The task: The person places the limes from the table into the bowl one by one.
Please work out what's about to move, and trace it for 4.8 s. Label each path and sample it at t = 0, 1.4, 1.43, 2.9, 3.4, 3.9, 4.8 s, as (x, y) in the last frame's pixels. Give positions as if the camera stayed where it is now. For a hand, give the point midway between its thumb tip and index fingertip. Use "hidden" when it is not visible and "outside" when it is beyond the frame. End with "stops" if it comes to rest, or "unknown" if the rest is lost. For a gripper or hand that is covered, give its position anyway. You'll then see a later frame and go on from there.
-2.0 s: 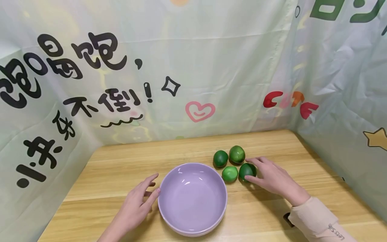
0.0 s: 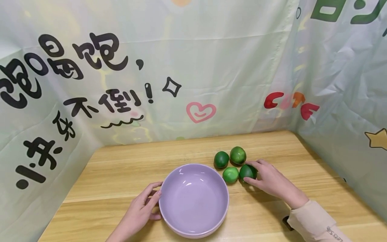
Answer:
large dark green lime: (248, 174) (248, 175) (248, 175) (253, 174) (253, 172) (248, 171) (231, 180)
right hand: (248, 172) (247, 174) (247, 174) (252, 175) (252, 172) (248, 172) (231, 182)

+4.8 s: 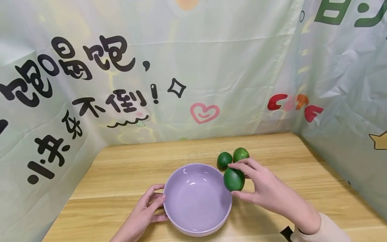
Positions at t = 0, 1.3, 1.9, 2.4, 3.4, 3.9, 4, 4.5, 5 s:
large dark green lime: (234, 179) (215, 197) (211, 202) (208, 204) (206, 205) (206, 205) (205, 204) (194, 203) (194, 203)
right hand: (234, 181) (214, 200) (210, 206) (207, 207) (207, 210) (206, 208) (206, 207) (212, 191) (216, 176)

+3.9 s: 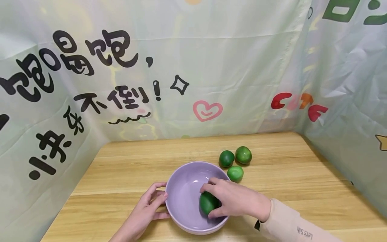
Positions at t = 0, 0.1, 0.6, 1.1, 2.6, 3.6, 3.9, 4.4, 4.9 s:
large dark green lime: (209, 204) (209, 203) (197, 201) stops
right hand: (208, 207) (209, 206) (215, 190) (219, 175) (234, 174) stops

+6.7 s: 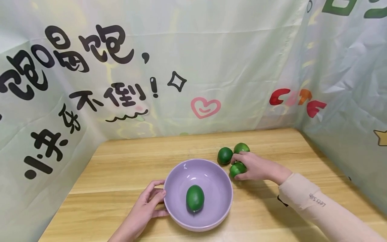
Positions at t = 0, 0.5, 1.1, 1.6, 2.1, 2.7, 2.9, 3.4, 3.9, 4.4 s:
bright green lime: (238, 170) (242, 167) (241, 161) (237, 159) (226, 160) (217, 161) (215, 161) (210, 163) (205, 164) (201, 169)
right hand: (237, 173) (241, 170) (240, 167) (237, 164) (226, 166) (217, 166) (215, 167) (210, 168) (205, 170) (200, 174)

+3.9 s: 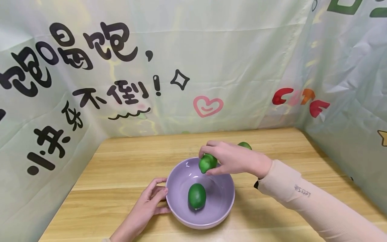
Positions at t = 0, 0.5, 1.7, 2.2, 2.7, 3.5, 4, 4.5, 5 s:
bright green lime: (208, 163) (203, 168) (197, 173) (196, 175) (197, 176) (197, 180) (199, 181) stops
right hand: (208, 169) (203, 173) (196, 178) (195, 179) (195, 179) (195, 184) (194, 182) (194, 171) (199, 159)

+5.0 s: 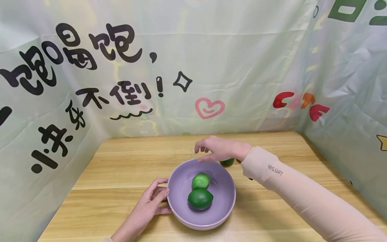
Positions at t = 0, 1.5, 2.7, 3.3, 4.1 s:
right hand: (201, 160) (216, 152) (223, 160) stops

